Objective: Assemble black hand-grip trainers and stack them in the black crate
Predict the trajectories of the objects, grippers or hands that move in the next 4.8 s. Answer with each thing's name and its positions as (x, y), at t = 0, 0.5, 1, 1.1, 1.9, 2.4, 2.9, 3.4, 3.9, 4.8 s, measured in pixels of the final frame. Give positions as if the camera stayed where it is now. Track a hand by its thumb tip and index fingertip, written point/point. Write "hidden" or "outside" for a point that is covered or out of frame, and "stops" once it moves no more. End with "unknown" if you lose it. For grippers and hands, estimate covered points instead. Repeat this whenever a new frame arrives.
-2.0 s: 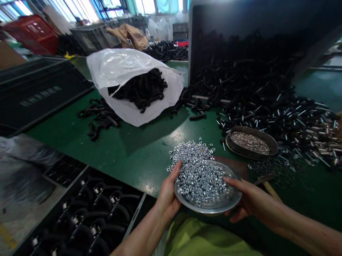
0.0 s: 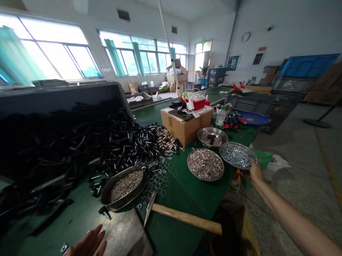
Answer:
round steel plate of washers: hidden (235, 156) (236, 157) (237, 158) (234, 160) (230, 162) (227, 165) (224, 167) stops
round steel plate of pins: (206, 164) (206, 164) (206, 164) (206, 164) (201, 168) (194, 173) (190, 174) stops

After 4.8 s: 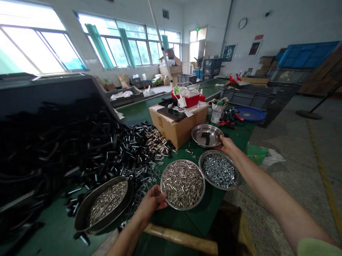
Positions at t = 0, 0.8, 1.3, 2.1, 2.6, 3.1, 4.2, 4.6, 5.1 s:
round steel plate of pins: (183, 184) (176, 186) (170, 188) outside outside outside outside stops
left hand: (169, 192)/(163, 194) (159, 187)/(155, 189) (155, 197)/(154, 196) outside outside outside outside outside unknown
right hand: (218, 135)/(216, 136) (196, 161)/(193, 160) unknown

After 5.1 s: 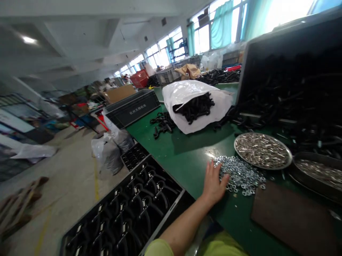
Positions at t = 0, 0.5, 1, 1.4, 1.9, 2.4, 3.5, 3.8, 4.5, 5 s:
loose pile of silver washers: (239, 174) (239, 174) (231, 168) (236, 175) (232, 172) stops
black plastic grip handle: hidden hidden hidden hidden hidden (251, 125) (220, 188) (251, 201) (270, 212) (297, 235)
small silver coil spring: hidden hidden hidden hidden hidden outside (333, 244) (327, 247) (329, 237) (332, 233)
left hand: (227, 177)/(220, 164) (240, 197)/(232, 165) (238, 180)/(234, 163) (225, 168)/(222, 159) (252, 127)/(253, 128) (262, 126)/(254, 123) (218, 187)/(221, 188) (281, 220)/(271, 208) (311, 238)/(303, 229) (332, 254)/(316, 245)

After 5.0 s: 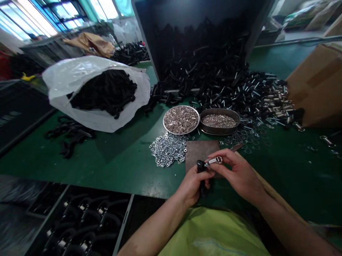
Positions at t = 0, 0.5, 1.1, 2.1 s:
black plastic grip handle: (202, 174) (213, 173) (209, 175) (200, 167)
small silver coil spring: (214, 161) (221, 161) (214, 154) (204, 148)
left hand: (215, 173)/(211, 172) (228, 178)/(222, 179) (207, 154)/(217, 167) (195, 147)/(207, 159)
right hand: (211, 164)/(211, 159) (218, 161)/(218, 159) (235, 155)/(232, 157) (250, 122)/(253, 122)

